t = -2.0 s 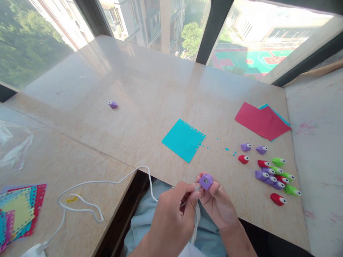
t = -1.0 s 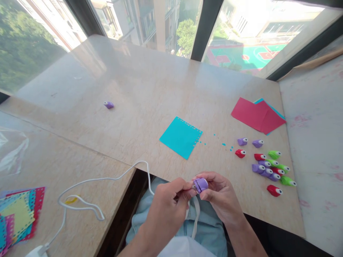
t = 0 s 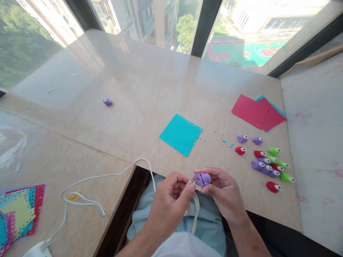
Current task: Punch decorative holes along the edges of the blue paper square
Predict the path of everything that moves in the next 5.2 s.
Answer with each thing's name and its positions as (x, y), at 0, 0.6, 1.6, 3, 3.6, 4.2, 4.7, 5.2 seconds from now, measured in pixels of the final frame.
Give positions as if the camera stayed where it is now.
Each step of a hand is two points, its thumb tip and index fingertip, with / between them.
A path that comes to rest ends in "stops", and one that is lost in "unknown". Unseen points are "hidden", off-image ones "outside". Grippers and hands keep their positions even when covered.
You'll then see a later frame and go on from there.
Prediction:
purple craft punch: (203, 179) (200, 181) (201, 185) (205, 189) (203, 185) (199, 182) (202, 184) (203, 187)
left hand: (195, 185)/(192, 189) (203, 185)/(199, 172) (205, 190)/(201, 178) (204, 189)/(203, 184) (199, 187)/(201, 179) (204, 185)/(200, 176) (207, 189)/(201, 178) (207, 193)/(201, 180)
right hand: (201, 187)/(201, 173) (201, 188)/(202, 175) (207, 183)/(201, 180) (212, 189)/(203, 180) (204, 191)/(200, 177) (206, 189)/(205, 183) (210, 189)/(204, 184) (211, 192)/(205, 188)

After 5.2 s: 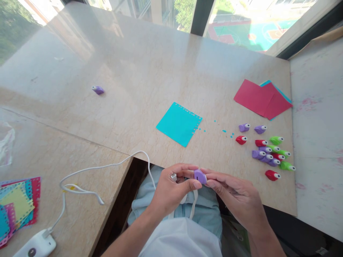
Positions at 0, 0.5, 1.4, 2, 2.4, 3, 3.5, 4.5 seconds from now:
purple craft punch: (200, 177) (204, 185) (203, 180) (202, 178) (212, 177) (212, 177) (207, 179) (203, 178)
left hand: (205, 184)/(199, 170) (209, 192)/(204, 178) (206, 187)/(202, 176) (202, 184)/(203, 174) (195, 185)/(195, 164) (198, 183)/(199, 185) (200, 186)/(208, 190) (201, 184)/(200, 198)
right hand: (208, 182)/(203, 179) (207, 181)/(209, 184) (210, 179)/(214, 194) (202, 180)/(195, 173) (217, 174)/(206, 175) (217, 174)/(206, 170) (213, 176)/(202, 171) (208, 179)/(201, 171)

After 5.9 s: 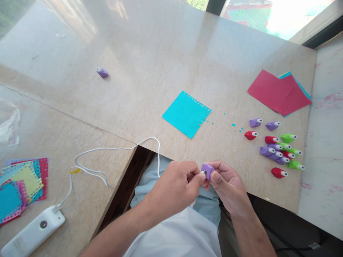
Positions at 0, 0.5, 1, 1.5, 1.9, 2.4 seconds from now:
left hand: (203, 176)/(204, 189) (201, 175)/(202, 189) (197, 177)/(198, 190) (198, 179)/(198, 190) (196, 177)/(189, 190) (194, 172)/(191, 184)
right hand: (212, 172)/(205, 169) (211, 171)/(203, 169) (210, 172)/(202, 171) (212, 172)/(205, 173) (210, 171)/(202, 171) (202, 171)/(199, 165)

